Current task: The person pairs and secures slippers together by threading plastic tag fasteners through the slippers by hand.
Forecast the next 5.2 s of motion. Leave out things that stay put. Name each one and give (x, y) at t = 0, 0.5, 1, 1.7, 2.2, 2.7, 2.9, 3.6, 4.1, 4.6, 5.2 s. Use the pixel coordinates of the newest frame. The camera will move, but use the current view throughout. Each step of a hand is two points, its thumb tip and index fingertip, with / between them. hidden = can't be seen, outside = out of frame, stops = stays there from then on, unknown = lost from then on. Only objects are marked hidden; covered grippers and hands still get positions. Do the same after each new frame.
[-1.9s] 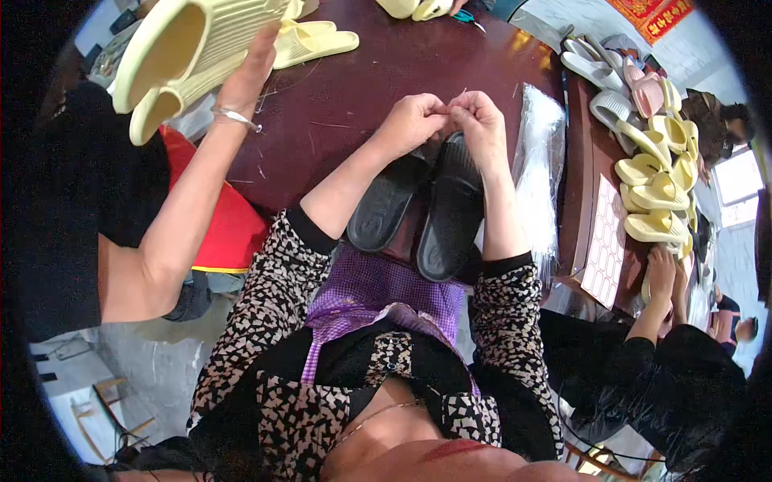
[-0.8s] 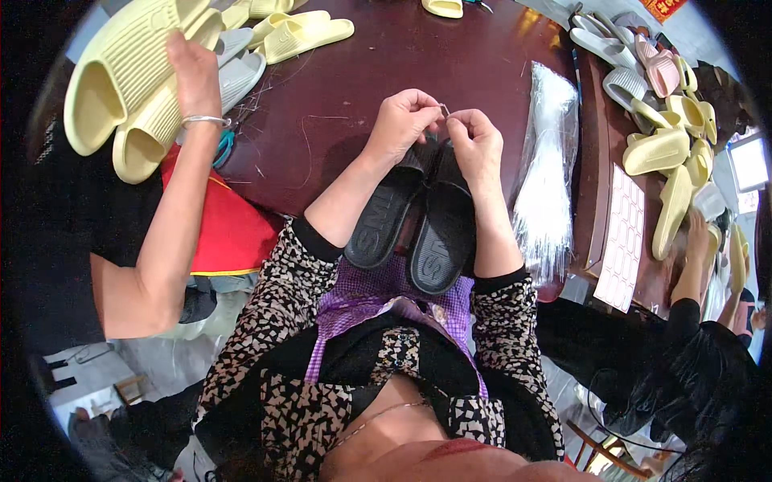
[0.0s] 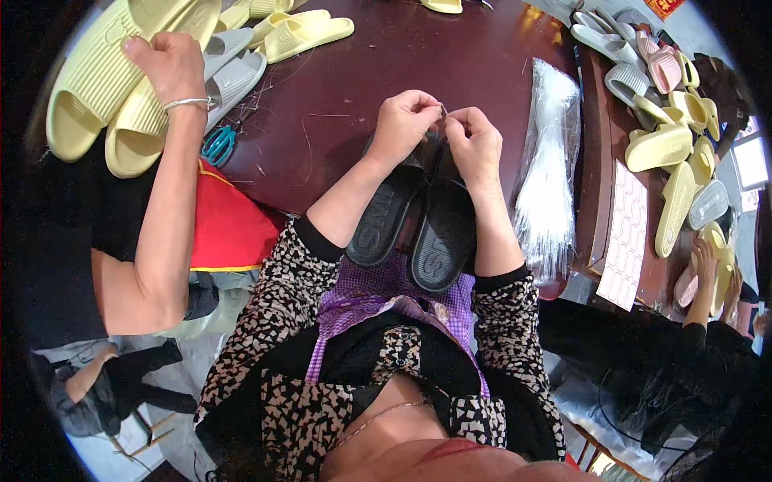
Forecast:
black slipper: (390, 205) (390, 205) (390, 205) (390, 205) (406, 202) (444, 167) (494, 156) (671, 204) stops
black slipper: (444, 221) (444, 221) (444, 221) (419, 220) (459, 175) (531, 159) (571, 152) (682, 268) stops
clear plastic tag fastener: (444, 112) (445, 113) (445, 115) hidden hidden (476, 79) hidden hidden hidden hidden hidden
left hand: (437, 108)/(438, 109) (439, 109)/(441, 111) (441, 113)/(443, 115) (378, 117)/(378, 109) (366, 124)/(368, 118) (339, 128)/(342, 119) (337, 127)/(341, 119) (351, 127)/(356, 120) (395, 148)/(401, 139) (433, 192)/(439, 183) (446, 214)/(452, 205)
right hand: (453, 119)/(454, 119) (454, 118)/(455, 117) (452, 115)/(453, 117) (434, 203)/(429, 180) (439, 185)/(444, 185) (483, 159)/(484, 157) (546, 146)/(547, 148) (607, 217)/(608, 212) (568, 286)/(572, 284) (570, 267)/(577, 262) (558, 272)/(558, 272)

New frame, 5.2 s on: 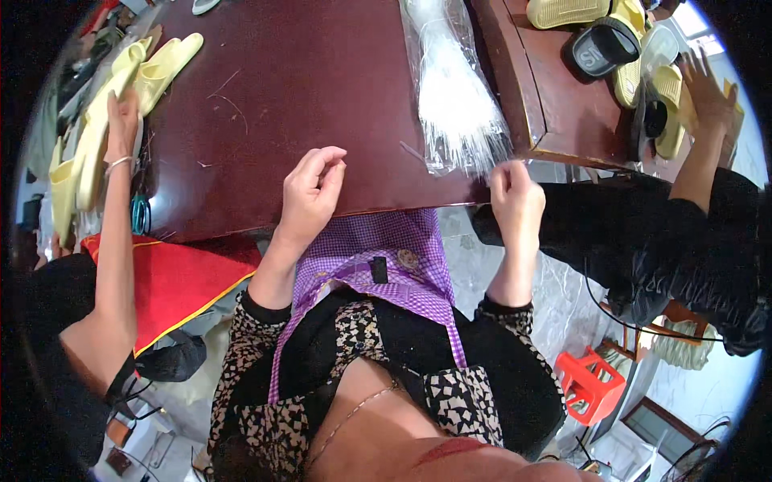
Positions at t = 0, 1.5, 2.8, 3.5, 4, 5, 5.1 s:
yellow slipper: hidden (250, 92) (250, 92) (262, 90) (284, 94) (301, 48) (303, 47)
yellow slipper: hidden (319, 73) (319, 73) (339, 67) (358, 68) (383, 46) (385, 45)
clear plastic tag fastener: hidden (477, 178) (593, 259) (488, 161) (396, 102) hidden hidden
left hand: (340, 166)/(341, 153) (470, 181)/(474, 189) unknown
right hand: (501, 170)/(502, 170) (490, 190)/(486, 176) (622, 256)/(620, 248) (587, 183)/(580, 175) (391, 71)/(386, 72) (411, 41)/(411, 42) (412, 41)/(413, 41)

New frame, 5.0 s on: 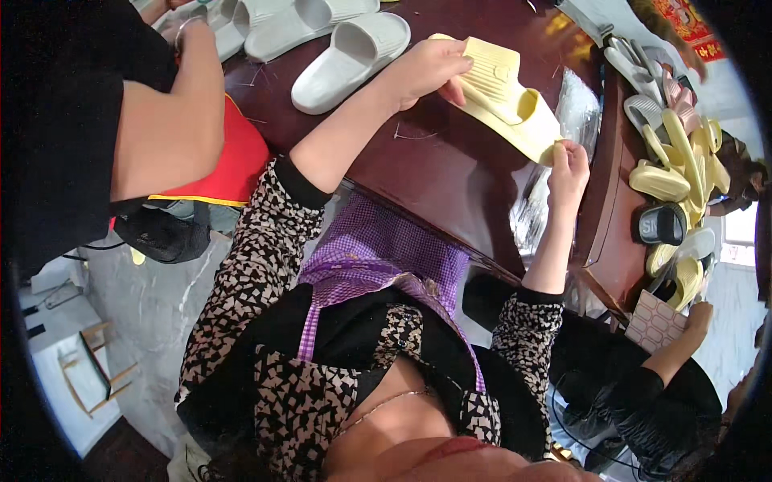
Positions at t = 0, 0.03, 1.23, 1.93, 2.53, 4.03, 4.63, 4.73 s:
yellow slipper: (486, 80) (488, 80) (480, 128) (440, 150) (429, 155) (404, 126) (418, 129) (418, 129)
yellow slipper: (533, 125) (534, 126) (547, 144) (507, 141) (506, 143) (477, 150) (485, 178) (485, 178)
left hand: (474, 64)/(481, 64) (477, 65)/(483, 64) (281, 261)/(276, 256) (378, 171)/(387, 179) (376, 162)/(381, 163) (430, 55)/(429, 51) (546, 148)/(563, 134) (548, 159)/(560, 143)
right hand: (562, 143)/(560, 143) (562, 143)/(561, 143) (580, 151)/(579, 151) (555, 158)/(558, 156) (579, 172)/(577, 166) (546, 106)/(543, 100) (568, 148)/(568, 131) (573, 165)/(572, 149)

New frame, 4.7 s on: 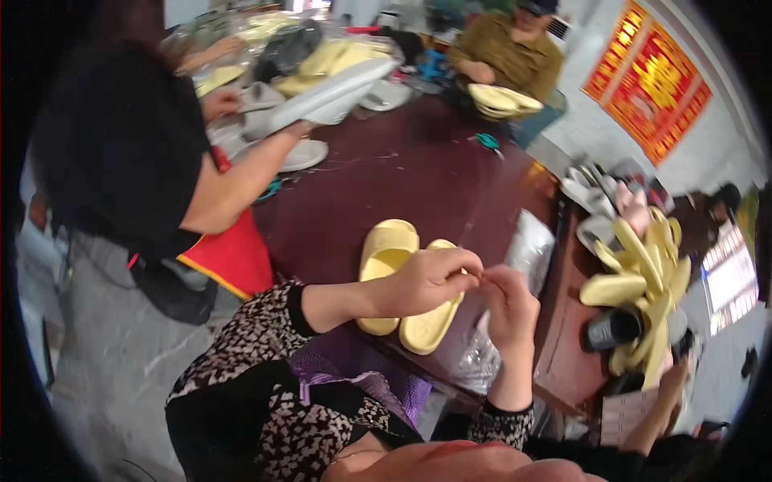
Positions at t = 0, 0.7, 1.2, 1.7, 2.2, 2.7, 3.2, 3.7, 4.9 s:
yellow slipper: (431, 311) (431, 311) (431, 311) (431, 311) (431, 311) (431, 311) (431, 311) (431, 289) (421, 310)
clear plastic tag fastener: hidden hidden hidden hidden hidden (410, 366) (432, 297) hidden hidden
left hand: (470, 280)/(480, 266) (409, 332)/(409, 330) (408, 359)/(407, 356) (404, 367)/(405, 362) (401, 359)/(399, 353) (384, 367)/(387, 362) (423, 310)/(418, 307) (431, 292)/(424, 303) (426, 307)/(421, 305)
right hand: (495, 282)/(491, 270) (459, 317)/(450, 309) (443, 326)/(432, 317) (447, 331)/(437, 323) (449, 332)/(443, 323) (438, 353)/(431, 341) (454, 307)/(445, 291) (470, 253)/(478, 262) (476, 240)/(474, 241)

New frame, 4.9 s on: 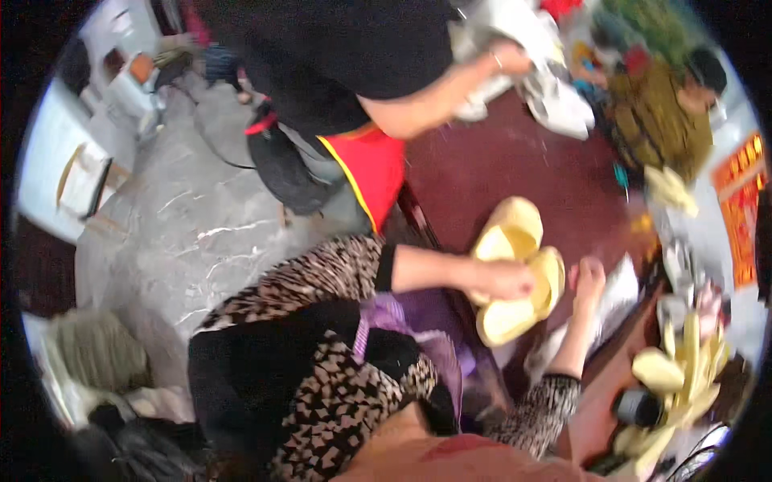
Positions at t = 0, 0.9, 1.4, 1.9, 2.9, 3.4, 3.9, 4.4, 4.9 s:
yellow slipper: (507, 243) (500, 248) (498, 250) (506, 253) (492, 267) stops
clear plastic tag fastener: hidden (588, 246) (544, 202) (567, 201) (559, 225) (554, 231) (551, 230) (554, 230) hidden
left hand: (523, 298)/(518, 294) (511, 255)/(515, 253) (512, 257)/(519, 255) (527, 246)/(540, 239) (552, 221)/(551, 222) (553, 222)/(553, 224) (550, 223)/(550, 222) (552, 222)/(550, 223) (555, 231)/(554, 232)
right hand: (583, 260)/(581, 260) (579, 254)/(576, 252) (543, 216)/(542, 213) (560, 212)/(557, 212) (560, 239)/(557, 235) stops

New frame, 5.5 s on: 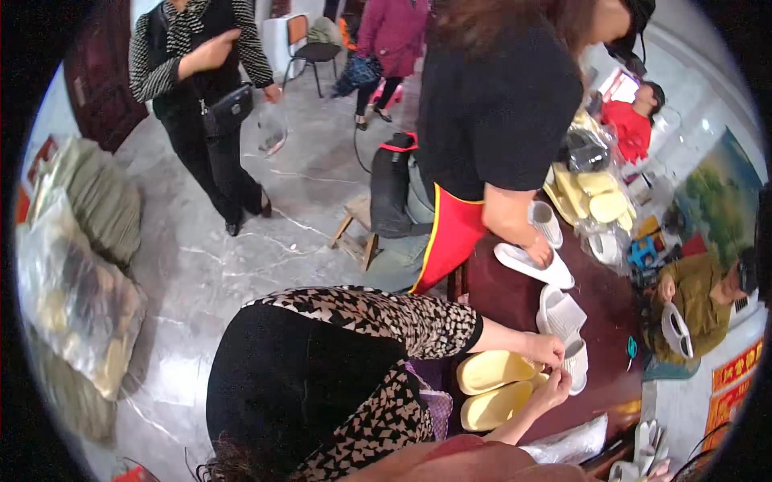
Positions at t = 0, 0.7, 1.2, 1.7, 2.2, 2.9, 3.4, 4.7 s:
yellow slipper: (497, 370) (497, 370) (497, 370) (497, 370) (497, 370) (497, 370) (506, 365) outside
yellow slipper: (498, 406) (498, 406) (498, 406) (498, 406) (498, 406) (498, 406) (515, 405) outside
left hand: (557, 367)/(556, 366) (553, 359)/(554, 360) (547, 358)/(548, 359) (551, 352)/(550, 352) (548, 358)/(549, 359) (560, 340)/(559, 341) (565, 341)/(563, 344) (555, 305)/(554, 309)
right hand: (558, 371)/(556, 368) (554, 367)/(553, 365) (552, 361)/(552, 360) (555, 358)/(554, 356) (552, 364)/(551, 362) (566, 398)/(570, 395) (515, 380)/(523, 377) outside

